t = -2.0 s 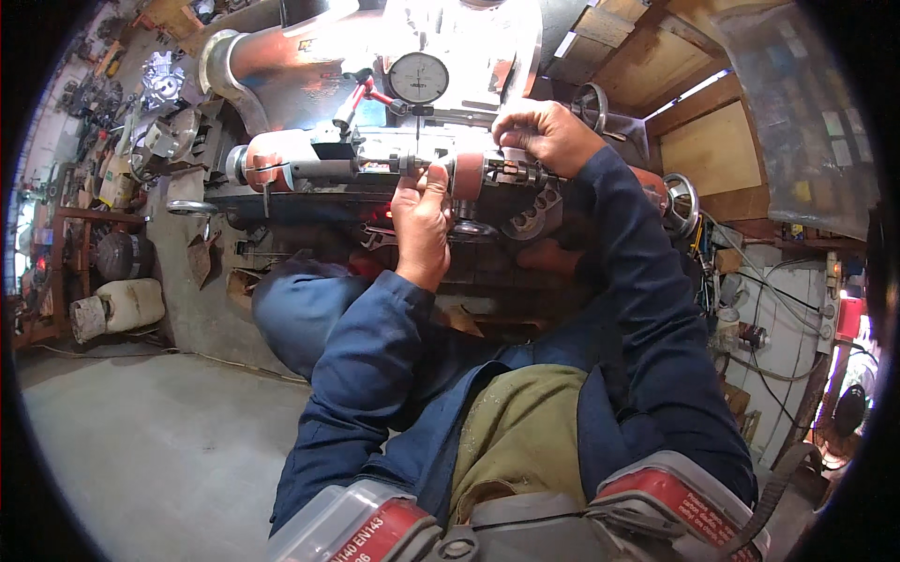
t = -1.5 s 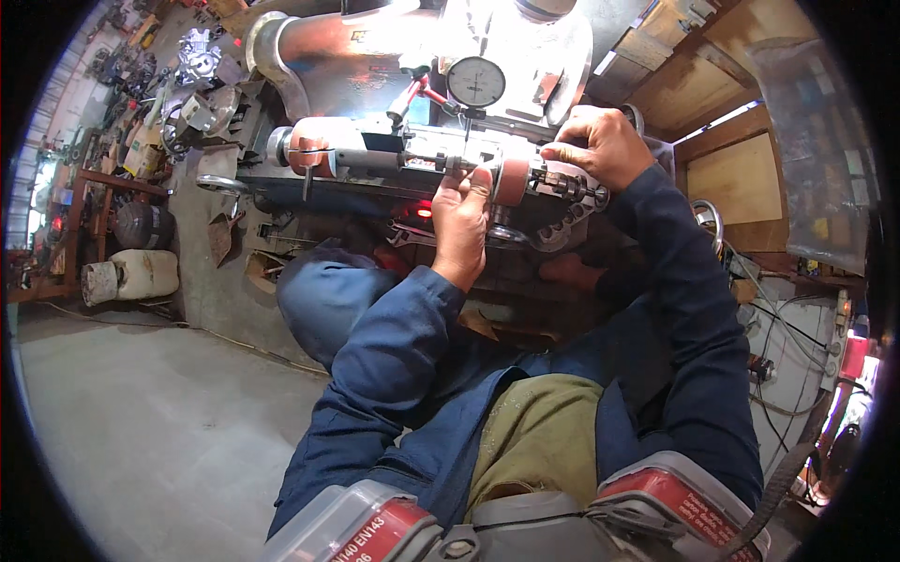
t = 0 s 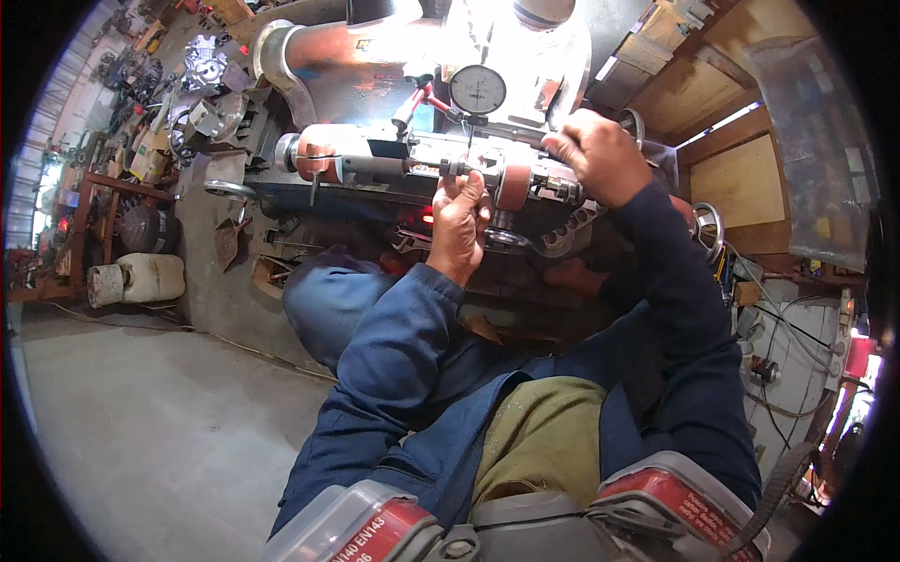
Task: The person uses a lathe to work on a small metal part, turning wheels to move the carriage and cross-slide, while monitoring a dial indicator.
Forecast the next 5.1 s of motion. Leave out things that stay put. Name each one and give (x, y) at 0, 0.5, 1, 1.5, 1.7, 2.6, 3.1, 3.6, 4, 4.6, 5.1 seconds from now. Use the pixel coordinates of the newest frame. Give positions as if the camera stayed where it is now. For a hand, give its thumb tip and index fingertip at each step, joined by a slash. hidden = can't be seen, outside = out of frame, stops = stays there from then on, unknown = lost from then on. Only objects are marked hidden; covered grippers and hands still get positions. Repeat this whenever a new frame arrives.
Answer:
small metal wrench: (548, 128) hidden hidden hidden hidden (613, 149) (544, 161) stops
right hand: (553, 139)/(575, 141) (724, 225)/(725, 221) (695, 258)/(700, 250) (730, 239)/(722, 235) (731, 224)/(722, 223) (626, 140)/(621, 133) (561, 158)/(548, 152) (560, 159)/(544, 154) (556, 161)/(547, 151) (552, 158)/(550, 152) (551, 160)/(556, 154)

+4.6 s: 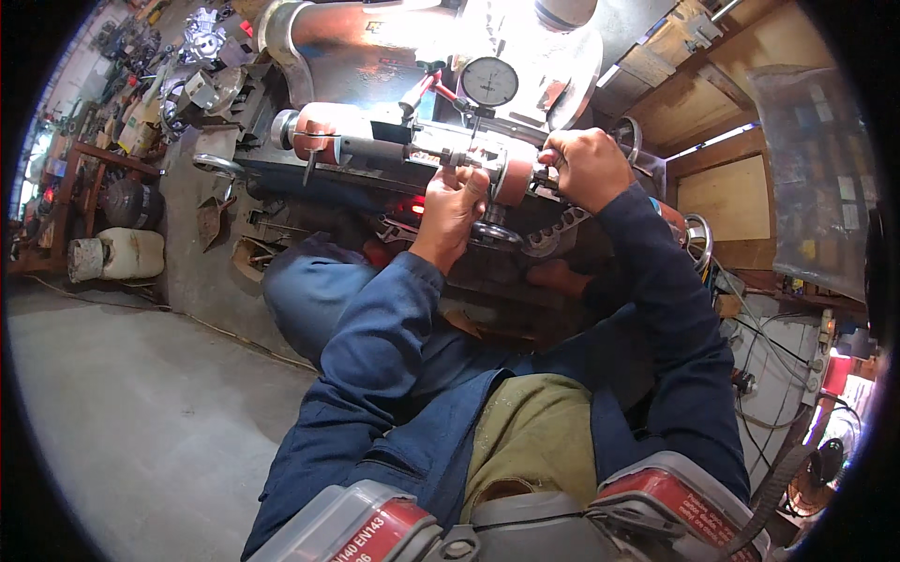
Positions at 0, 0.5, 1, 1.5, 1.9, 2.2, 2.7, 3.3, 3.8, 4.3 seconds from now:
small metal wrench: (543, 160) (543, 159) (603, 140) hidden hidden hidden hidden (738, 174) (547, 157) (543, 157)
left hand: (483, 169)/(478, 174) (482, 168)/(480, 174) (476, 174)/(470, 178) (483, 165)/(471, 169) (476, 153)/(461, 161) (472, 155)/(464, 164) (475, 162)/(470, 161) (477, 165)/(472, 159) stops
right hand: (552, 157)/(550, 151) (551, 159)/(555, 154) (604, 142)/(612, 138) (689, 256)/(688, 251) (678, 267)/(684, 258) (702, 270)/(700, 263) (714, 227)/(706, 226) (725, 174)/(726, 166) (554, 153)/(550, 145) (551, 158)/(547, 151)

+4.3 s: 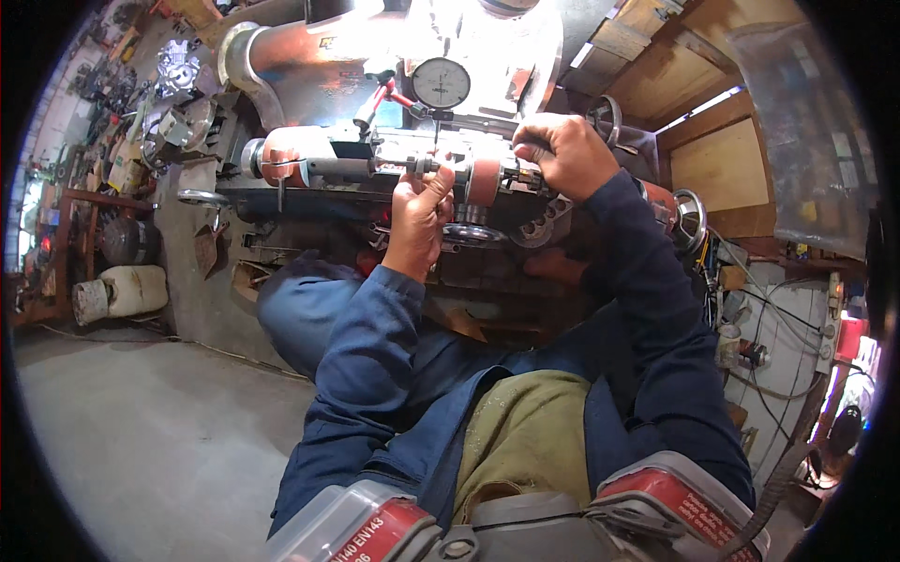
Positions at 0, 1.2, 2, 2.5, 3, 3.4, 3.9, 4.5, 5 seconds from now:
small metal wrench: (516, 150) (513, 142) hidden hidden hidden (738, 161) (521, 146) (508, 139) (515, 146)
left hand: (450, 167)/(444, 156) (444, 169)/(440, 174) (460, 155)/(444, 164) (437, 158)/(431, 166) (443, 163)/(440, 166) (446, 170)/(443, 163) (453, 170)/(449, 156) stops
right hand: (524, 150)/(520, 143) (528, 151)/(526, 149) (693, 241)/(691, 232) (704, 244)/(702, 237) (705, 197)/(699, 196) (724, 160)/(725, 158) (529, 143)/(525, 138) (522, 143)/(519, 142) (532, 147)/(511, 140)

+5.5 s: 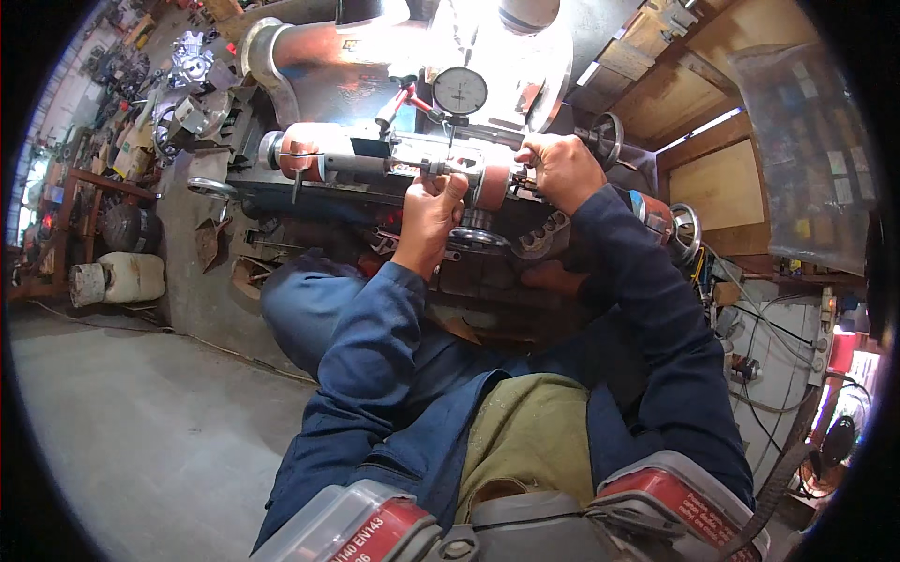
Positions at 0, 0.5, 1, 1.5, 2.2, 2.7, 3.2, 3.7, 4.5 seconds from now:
left hand: (463, 175)/(463, 168) (464, 174)/(461, 166) (459, 175)/(456, 176) (465, 172)/(456, 179) (449, 165)/(446, 180) stops
right hand: (537, 160)/(522, 148) (534, 157)/(525, 148) (529, 152)/(526, 150) (711, 210)/(717, 208) (700, 262)/(698, 254) (704, 213)/(699, 214) (676, 236)/(674, 226) (694, 265)/(691, 256) (691, 212)/(681, 212)

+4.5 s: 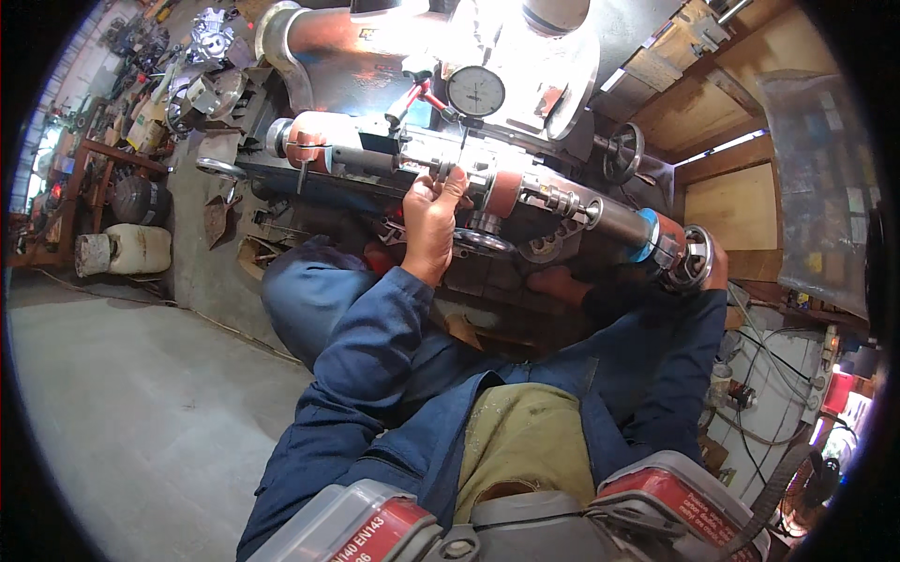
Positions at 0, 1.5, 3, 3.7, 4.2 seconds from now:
left hand: (458, 169)/(456, 174) (458, 167)/(453, 176) (456, 168)/(454, 175) (445, 200)/(453, 200) (555, 270)/(541, 272)
right hand: (703, 233)/(694, 231) (705, 232)/(694, 235) (715, 231)/(704, 233) (692, 280)/(685, 277) (733, 251)/(737, 247)

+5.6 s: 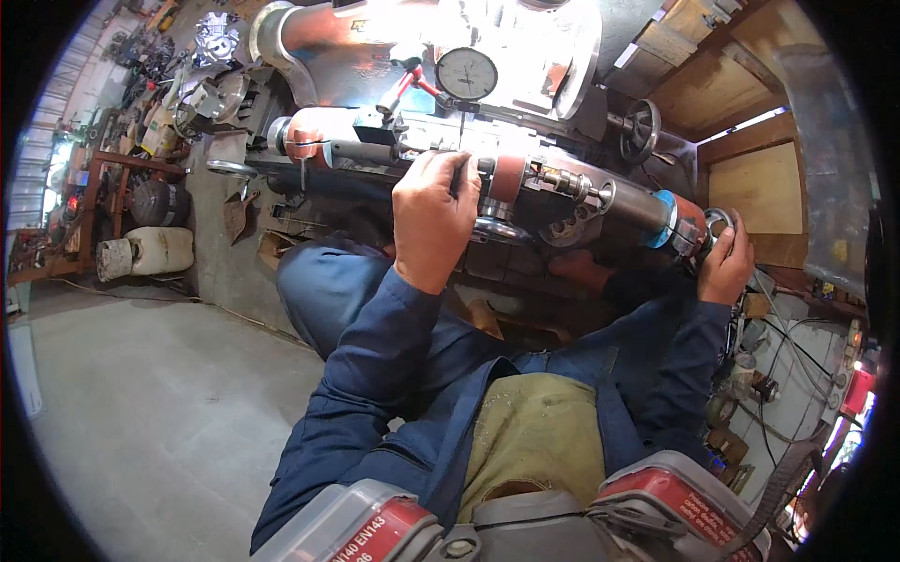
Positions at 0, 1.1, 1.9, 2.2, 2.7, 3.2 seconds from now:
left hand: (475, 168)/(467, 155) (475, 171)/(469, 171) (467, 170)/(469, 167) (446, 158)/(441, 151) (428, 152)/(416, 149) (442, 146)/(436, 140)
right hand: (728, 227)/(733, 208) (729, 227)/(735, 209) (739, 241)/(738, 223) (739, 249)/(737, 244) (713, 228)/(710, 216) (703, 245)/(705, 237)

